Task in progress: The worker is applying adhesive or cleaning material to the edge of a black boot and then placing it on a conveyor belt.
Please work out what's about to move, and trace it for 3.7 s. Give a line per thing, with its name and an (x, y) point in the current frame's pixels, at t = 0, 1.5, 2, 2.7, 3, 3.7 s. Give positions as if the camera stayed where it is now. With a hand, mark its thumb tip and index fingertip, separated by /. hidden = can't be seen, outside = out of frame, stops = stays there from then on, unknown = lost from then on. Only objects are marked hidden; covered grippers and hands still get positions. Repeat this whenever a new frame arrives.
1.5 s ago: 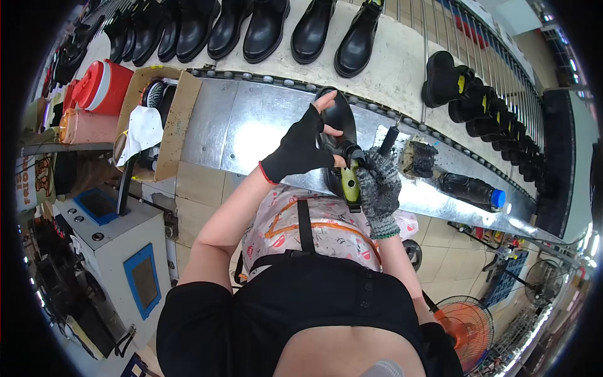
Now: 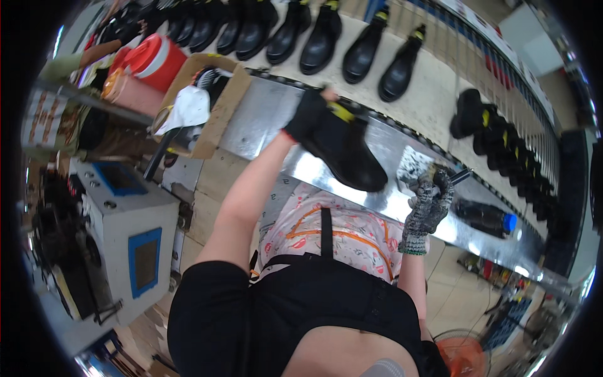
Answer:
black ankle boot: (345, 147) (375, 138) (374, 137) (376, 137) (377, 138) (361, 141)
syringe applicator with black tip: (455, 179) (444, 107) (441, 104) (441, 104) (442, 104) (418, 104)
white cloth: (187, 109) (234, 42) (319, 99) (331, 97) (332, 101) (197, 89)
left hand: (333, 90)/(336, 96) (233, 48)/(228, 37) (345, 102)/(343, 99) (342, 108)/(351, 103) (344, 120)/(353, 112) (186, 89)/(189, 78)
right hand: (427, 181)/(436, 172) (414, 116)/(423, 110) (413, 115)/(420, 110) (414, 112)/(421, 109) (414, 112)/(420, 109) (388, 121)/(397, 112)

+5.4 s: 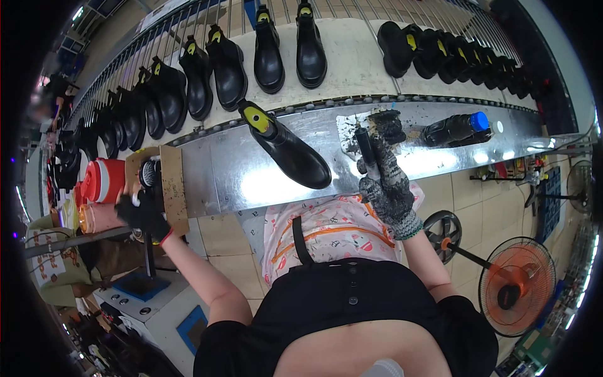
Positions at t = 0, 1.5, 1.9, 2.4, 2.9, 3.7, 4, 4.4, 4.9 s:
black ankle boot: (286, 149) (287, 141) (347, 67) (369, 51) (379, 52) stops
syringe applicator with black tip: (367, 153) (245, 194) (238, 189) (274, 165) (298, 190) (299, 193) (297, 194) (297, 165) (307, 156)
left hand: (137, 187)/(132, 182) (211, 177)/(208, 161) (206, 171)/(205, 159) (265, 150)/(263, 136) (306, 156)/(308, 145) (307, 160)/(307, 150) unknown
right hand: (361, 183)/(367, 146) (273, 134)/(285, 106) (361, 61)/(338, 35) (378, 45)/(368, 33) (309, 142)/(303, 131) (309, 145)/(304, 136) (308, 145)/(303, 136) (303, 163)/(306, 130) (317, 170)/(319, 154)

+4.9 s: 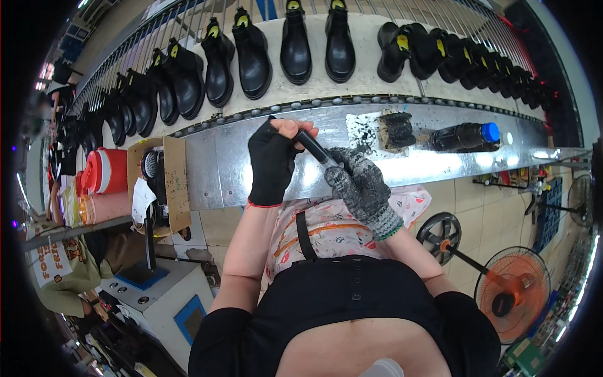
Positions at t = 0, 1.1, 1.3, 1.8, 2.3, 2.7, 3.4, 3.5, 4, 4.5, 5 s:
black ankle boot: (340, 43) (334, 47) (328, 71) (284, 149) (288, 145) (288, 173) (286, 171) (286, 170) (267, 150) (258, 143) (263, 142)
syringe applicator with black tip: (320, 155) (403, 169) (405, 163) (404, 180) (418, 168) (378, 156) (357, 151) (356, 150) (332, 146) (318, 157) (331, 170)
left hand: (289, 122)/(296, 127) (344, 40)/(315, 29) (332, 65)/(317, 55) (250, 119)/(253, 103) (219, 101)/(277, 120) (220, 174)/(288, 168) (217, 180)/(291, 175) (218, 180)/(292, 175) (185, 146)/(257, 149) (175, 126)/(225, 126) (175, 117)/(219, 114)
right hand: (329, 169)/(332, 152) (385, 173)/(399, 161) (392, 168)/(393, 166) (394, 185)/(407, 172) (413, 180)/(417, 171) (394, 186)/(381, 163) (389, 184)/(364, 163) (385, 181)/(366, 161) (360, 168)/(338, 156) (334, 164)/(319, 163) (356, 163)/(333, 174)

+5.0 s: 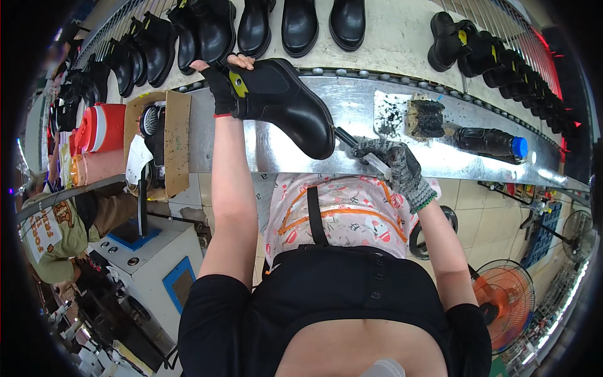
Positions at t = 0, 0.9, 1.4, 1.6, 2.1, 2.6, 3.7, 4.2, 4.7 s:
black ankle boot: (285, 106) (302, 100) (319, 122) (329, 129) (332, 136) (332, 137) (349, 107) (409, 23) (421, 27)
syringe applicator with black tip: (360, 150) (391, 149) (396, 140) (393, 139) (376, 154) (383, 177) (439, 172) (411, 158) (409, 174)
left hand: (187, 68)/(238, 69) (243, 55)/(248, 52) (297, 114)/(257, 108) (310, 139)/(273, 128) (318, 174)/(291, 146) (320, 183)/(304, 154) (338, 141)/(327, 107) (425, 31)/(407, 9) outside
right hand: (391, 149)/(359, 154) (440, 137)/(394, 140) (418, 133)/(398, 134) (404, 136)/(391, 137) (388, 166)/(374, 152) (414, 171)/(385, 168) (424, 188)/(435, 161) (405, 159)/(404, 152) (406, 172)/(403, 162)

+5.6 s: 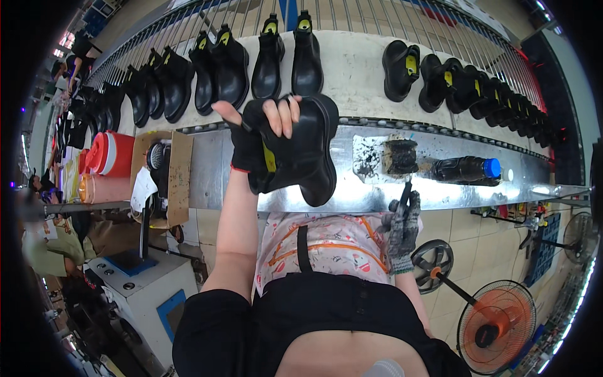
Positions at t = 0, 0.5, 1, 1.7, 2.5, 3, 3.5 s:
black ankle boot: (300, 149) (311, 183) (309, 184) (300, 170) (277, 160) (273, 157) (290, 148)
syringe applicator with black tip: (404, 200) (386, 191) (368, 186) (351, 178) (321, 183) (332, 198) (352, 195)
left hand: (208, 108)/(270, 134) (232, 157)/(295, 182) (224, 159)/(292, 181) (210, 143)/(274, 164) (191, 131)/(239, 141) (189, 128)/(233, 134) (241, 106)/(253, 100)
right hand: (396, 212)/(411, 194) (391, 230)/(388, 197) (386, 225)/(369, 197) (359, 219)/(354, 188) (334, 209)/(321, 192) (349, 212)/(337, 206) (388, 181)/(354, 189)

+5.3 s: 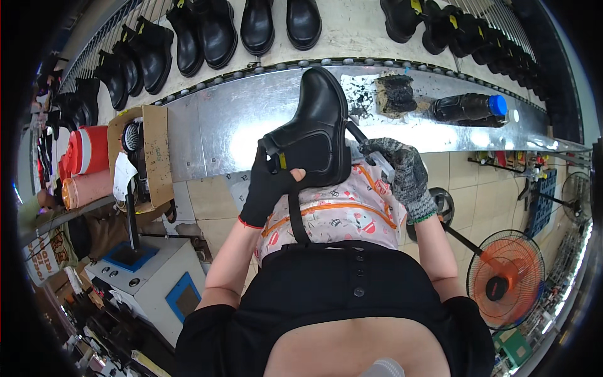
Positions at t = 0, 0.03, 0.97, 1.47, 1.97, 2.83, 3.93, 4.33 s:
black ankle boot: (312, 134) (312, 134) (329, 128) (325, 116) (369, 9) (375, 5) stops
black ankle boot: (303, 22) (303, 22) (303, 22) (303, 22) (303, 22) (306, 30) (265, 100) (274, 111)
syringe applicator with black tip: (368, 148) (369, 151) (395, 184) (413, 184) (397, 128) (395, 133) (406, 135) (396, 128)
left hand: (300, 169)/(280, 138) (302, 171)/(285, 140) (323, 158)/(320, 139) (303, 136)/(312, 130) (369, 9)/(359, 1) (307, 25)/(282, 12) (198, 76)/(266, 89) (214, 113)/(283, 123)
right hand: (379, 151)/(367, 146) (378, 155)/(368, 148) (407, 205)/(395, 197) (423, 198)/(416, 173) (401, 138)/(388, 134) (383, 142)/(384, 138) (402, 146)/(410, 134) (401, 163)/(399, 130)

